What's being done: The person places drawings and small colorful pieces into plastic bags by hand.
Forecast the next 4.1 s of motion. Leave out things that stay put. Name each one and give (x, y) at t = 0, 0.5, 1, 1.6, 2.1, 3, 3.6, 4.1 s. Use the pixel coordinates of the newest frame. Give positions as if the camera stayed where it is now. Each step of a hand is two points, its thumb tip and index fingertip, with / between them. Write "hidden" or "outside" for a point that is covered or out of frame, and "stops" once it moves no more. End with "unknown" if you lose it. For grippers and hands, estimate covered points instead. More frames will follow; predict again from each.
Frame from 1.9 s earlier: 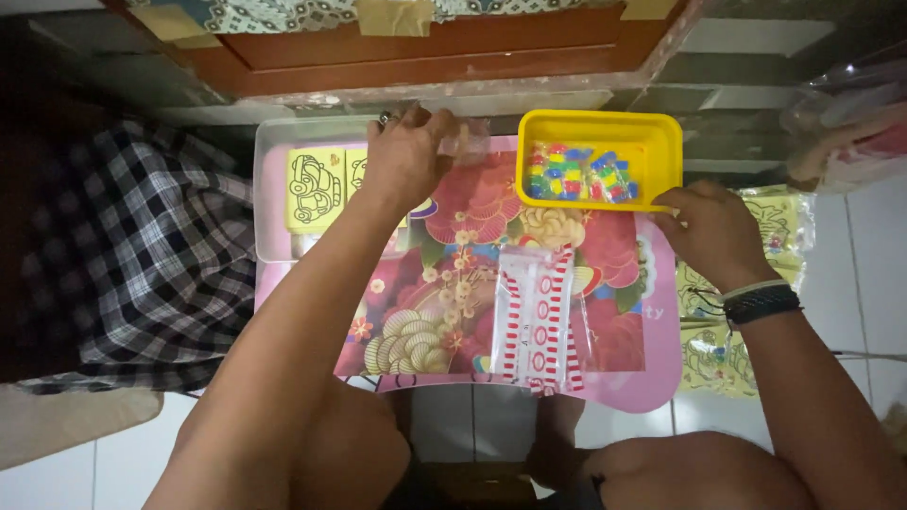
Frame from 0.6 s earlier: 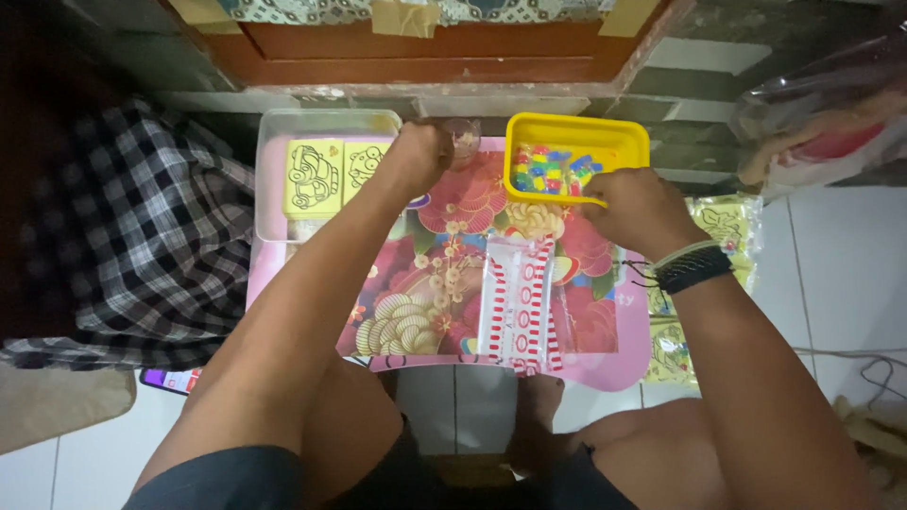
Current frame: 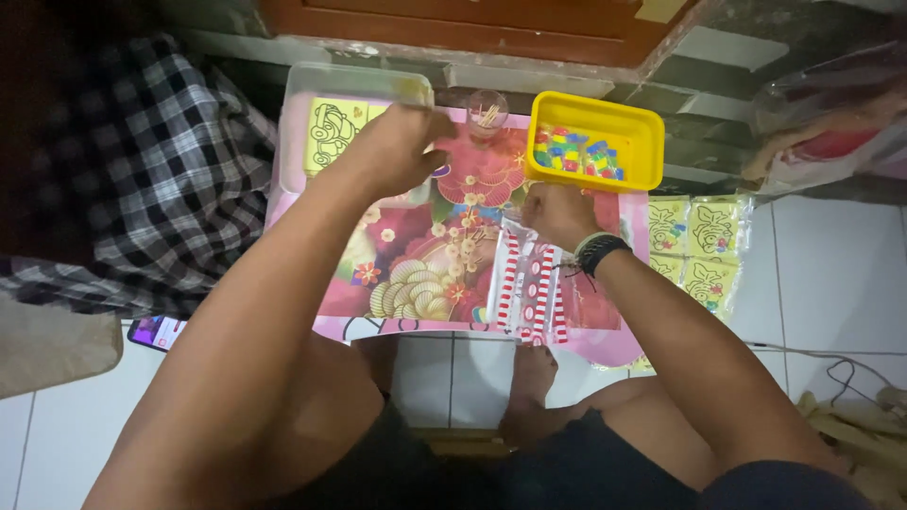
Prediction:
clear plastic bag: (530, 269) (527, 230) (540, 172) (487, 174) (444, 146) (410, 159) (330, 164) (314, 162)
yellow fish drawing card: (378, 116) (378, 116) (378, 116) (378, 116) hidden hidden (385, 139) (397, 142)
left hand: (440, 153)/(451, 136) (443, 170)/(449, 140) (518, 187)/(530, 173) (503, 166)/(511, 154) (441, 131)/(432, 122) (408, 153)/(441, 80) (307, 136)/(321, 119) (284, 150)/(294, 122)
right hand: (527, 218)/(527, 213) (544, 194)/(541, 193) (565, 156)/(570, 110) (539, 137)/(538, 120) (542, 77)/(467, 115) (433, 154)/(428, 141) (407, 170)/(401, 158) (406, 179)/(407, 156)

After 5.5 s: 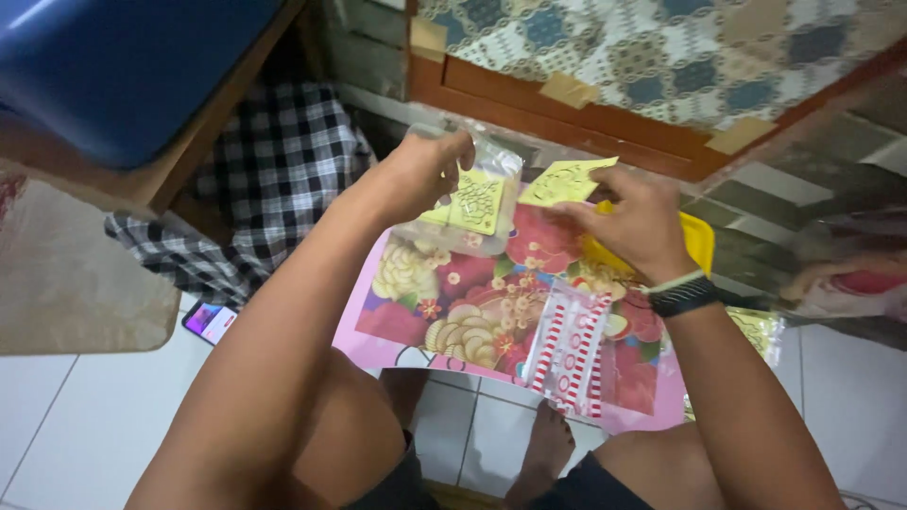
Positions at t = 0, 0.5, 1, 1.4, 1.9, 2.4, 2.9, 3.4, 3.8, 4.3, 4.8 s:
clear plastic bag: (461, 198) (561, 230) (563, 251) (554, 254) (564, 243) (567, 230) (588, 197) (564, 178) (559, 175) (572, 170) (573, 169)
yellow fish drawing card: (567, 181) (650, 163) (634, 202) (605, 230) (584, 233) (559, 240) (580, 205) (553, 185) (548, 181) (561, 177) (560, 177)
small packet of colorful pieces: hidden hidden hidden hidden hidden hidden hidden hidden hidden (679, 238) (689, 217)
left hand: (446, 181)/(464, 165) (537, 216)/(557, 202) (568, 219)/(609, 177) (557, 231)/(596, 174) (577, 232)/(607, 184) (579, 213)/(592, 158) (564, 222)/(554, 183) (538, 200)/(530, 179) (526, 197)/(522, 173) (538, 195)/(537, 171) (534, 193)/(536, 171)
right hand: (564, 205)/(592, 175) (688, 185)/(704, 174) (676, 213)/(684, 214) (639, 236)/(649, 236) (622, 230)/(636, 224) (605, 239)/(610, 216) (642, 214)/(650, 204) (631, 262)/(639, 240) (661, 253)/(661, 240) (692, 249)/(687, 242) (688, 228)/(697, 216)

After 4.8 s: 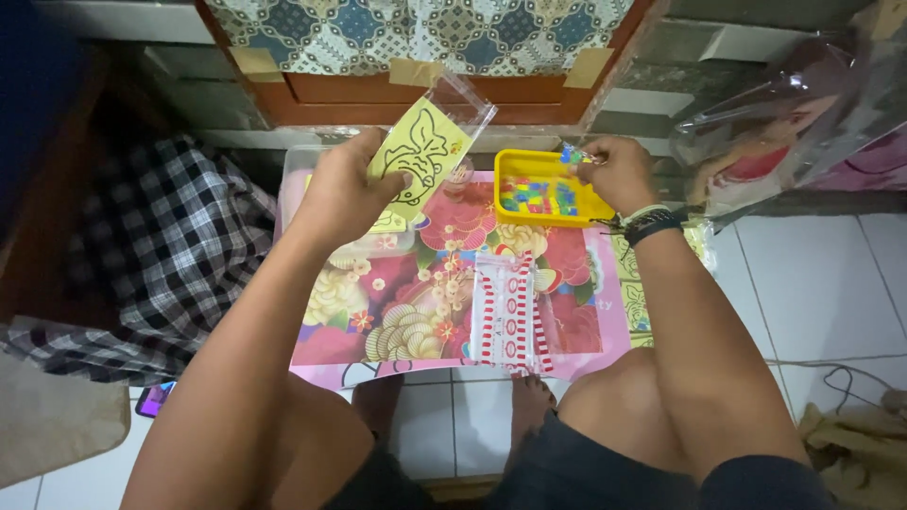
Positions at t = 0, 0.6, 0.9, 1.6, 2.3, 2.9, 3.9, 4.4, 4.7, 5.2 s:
clear plastic bag: (429, 146) (449, 168) (449, 177) (453, 185) (452, 179) (453, 187) (450, 192) (441, 121) (433, 142) (428, 146)
yellow fish drawing card: (419, 157) (440, 177) (442, 184) (446, 192) (444, 190) (446, 197) (442, 204) (419, 120) (419, 144) (407, 152)
small packet of colorful pieces: (572, 156) (518, 143) (494, 175) (467, 193) (459, 194) (453, 230) (447, 238) (415, 158) (413, 178) (403, 182)
left hand: (400, 180)/(396, 159) (424, 195)/(408, 186) (423, 204)/(418, 186) (440, 212)/(434, 189) (448, 205)/(444, 182) (444, 181)/(442, 195) (441, 200)/(441, 188) (409, 164)/(359, 85) (415, 194)/(412, 112) (398, 193)/(398, 151)
right hand: (574, 166)/(580, 152) (534, 139)/(523, 134) (510, 176)/(503, 171) (496, 174)/(492, 166) (480, 169)/(476, 167) (470, 170)/(469, 158) (492, 172)/(494, 167) (496, 128)/(506, 139) (467, 148)/(475, 155) (462, 142)/(462, 146)

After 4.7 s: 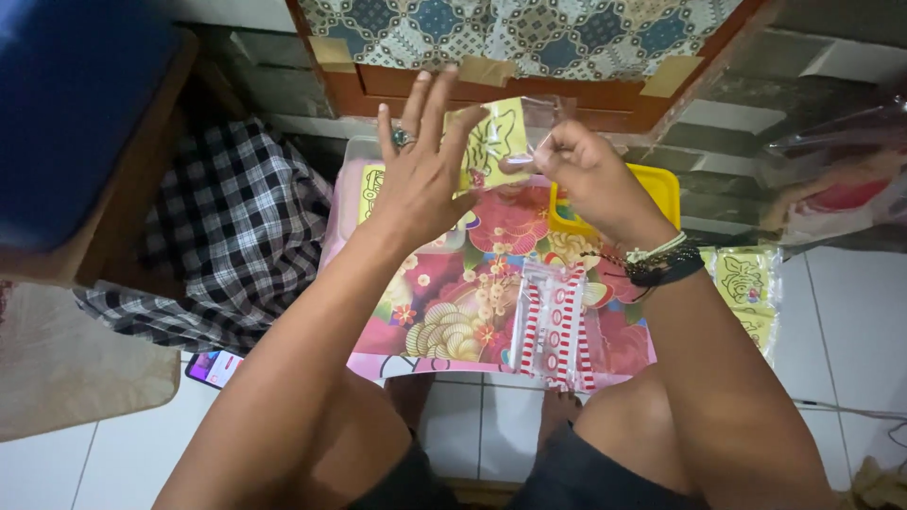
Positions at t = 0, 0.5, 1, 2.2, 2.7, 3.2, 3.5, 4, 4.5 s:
clear plastic bag: (499, 143) (492, 146) (478, 141) (471, 142) (499, 131) (544, 132) (566, 151) (574, 152) (542, 126)
yellow fish drawing card: (485, 144) (470, 151) (454, 146) (447, 148) (475, 136) (518, 133) (538, 152) (558, 151) (515, 127)
small packet of colorful pieces: (475, 178) (462, 181) (445, 174) (436, 177) (465, 163) (506, 164) (519, 181) (533, 184) (504, 163)
thin wooden stick: hidden hidden hidden hidden (603, 112) (582, 165) (566, 184) hidden hidden
left hand: (472, 194)/(481, 111) (455, 191)/(460, 149) (441, 187)/(438, 156) (435, 190)/(432, 159) (450, 175)/(453, 148) (491, 167)/(497, 146) (510, 185)/(525, 152) (551, 176)/(499, 98) (505, 136)/(487, 118)
right hand: (535, 152)/(542, 160) (528, 146)/(528, 149) (506, 196)/(516, 195) (546, 170)/(541, 162) (639, 120)/(630, 119) (603, 168)/(599, 164) (587, 168)/(597, 159) (572, 171)/(579, 157) (628, 139)/(628, 120)

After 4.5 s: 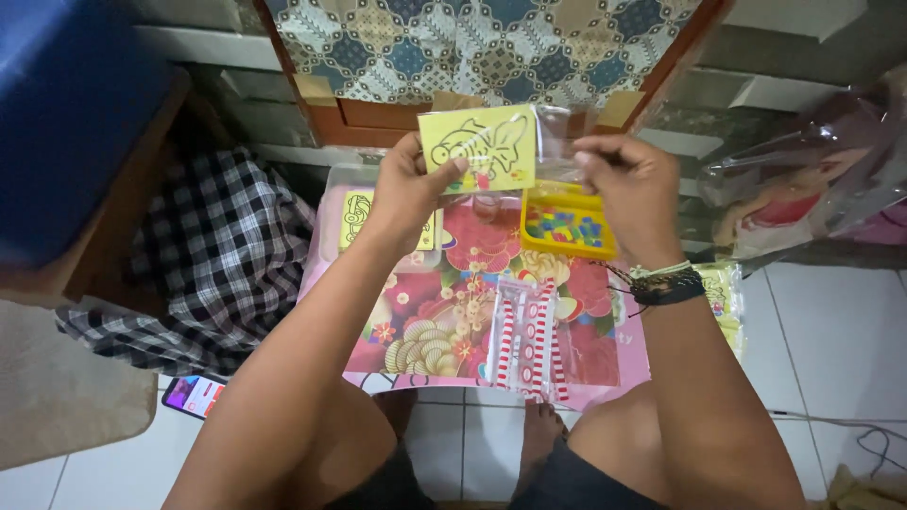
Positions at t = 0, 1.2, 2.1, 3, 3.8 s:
clear plastic bag: (502, 147) (522, 152) (490, 186) (483, 206) (487, 203)
yellow fish drawing card: (478, 149) (503, 164) (484, 208) (481, 211) (486, 204)
small packet of colorful pieces: (469, 181) (502, 208) (504, 232) (507, 228) (513, 226)
left hand: (468, 157)/(453, 142) (488, 173)/(450, 116) (462, 150)/(455, 126) (470, 196)/(477, 176) (458, 179)/(458, 174)
right hand: (577, 158)/(576, 142) (560, 151)/(561, 154) (521, 181)/(529, 149) (519, 193)/(520, 184) (514, 185)/(524, 185)

